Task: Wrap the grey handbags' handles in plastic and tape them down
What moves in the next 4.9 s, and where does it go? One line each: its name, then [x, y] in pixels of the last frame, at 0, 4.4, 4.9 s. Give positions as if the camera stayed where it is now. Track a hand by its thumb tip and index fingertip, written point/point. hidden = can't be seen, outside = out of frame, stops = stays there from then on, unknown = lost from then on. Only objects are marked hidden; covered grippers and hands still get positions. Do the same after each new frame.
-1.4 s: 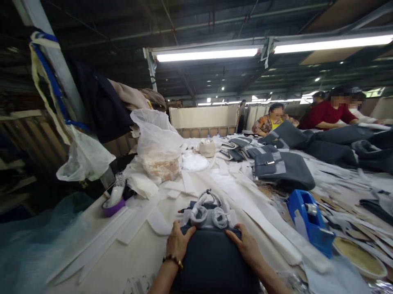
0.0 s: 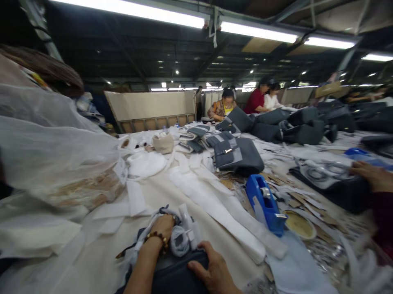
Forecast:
grey handbag with wrapped handles: [169, 270] [118, 244] [124, 277]
right hand: [195, 265]/[198, 252] [175, 232]/[165, 223] [174, 227]/[167, 213]

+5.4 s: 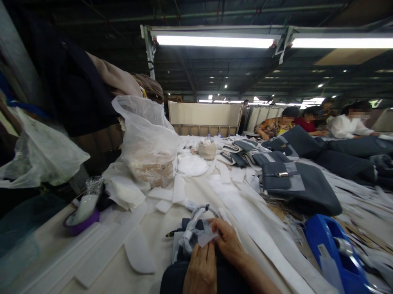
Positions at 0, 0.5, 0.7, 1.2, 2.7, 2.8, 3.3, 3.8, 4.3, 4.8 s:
translucent plastic wrapping strip: [207, 235] [211, 260] [217, 269] [209, 264] [212, 287] [213, 292] outside outside outside outside
left hand: [208, 258]/[212, 242] [212, 264]/[219, 252] [213, 265]/[217, 255] [203, 286]/[213, 271] outside/[216, 289] outside/[216, 291] outside outside outside outside
right hand: [218, 236]/[214, 234] [213, 254]/[209, 228] [212, 258]/[206, 248] outside/[206, 278] outside outside outside outside outside outside

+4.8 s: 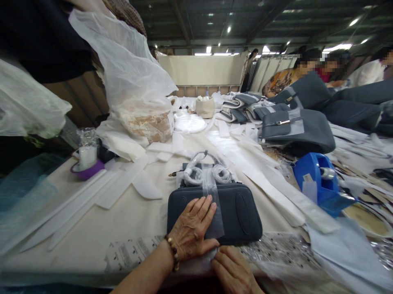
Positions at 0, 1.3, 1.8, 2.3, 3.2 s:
left hand: [219, 244]/[217, 207] [221, 243]/[215, 203] [220, 242]/[213, 199] [219, 242]/[216, 203] [201, 223]/[209, 215]
right hand: [217, 269]/[211, 271] [222, 274]/[221, 289] unknown

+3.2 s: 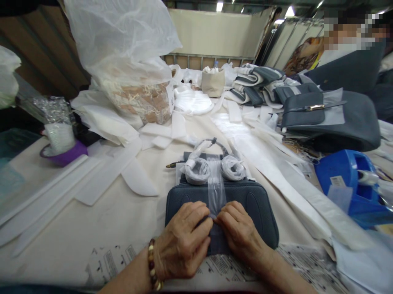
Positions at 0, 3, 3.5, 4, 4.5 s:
piece of clear tape: hidden [378, 262] [222, 227] [217, 213] [219, 203]
right hand: [220, 218]/[219, 229] outside [241, 226]/[234, 230] [221, 210]/[220, 205] [223, 190]/[216, 180]

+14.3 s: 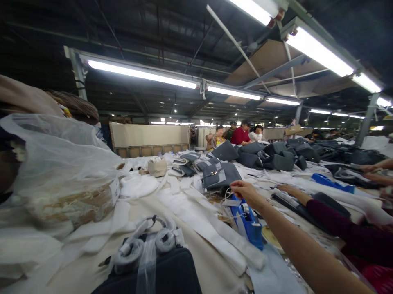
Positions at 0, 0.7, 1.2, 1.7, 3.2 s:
small hang tag on a string: [227, 214] [211, 229] [190, 290] outside hidden
right hand: [228, 185]/[227, 185] [218, 201]/[220, 201] [183, 266]/[186, 264] [175, 272]/[170, 266] [167, 204]/[167, 207]

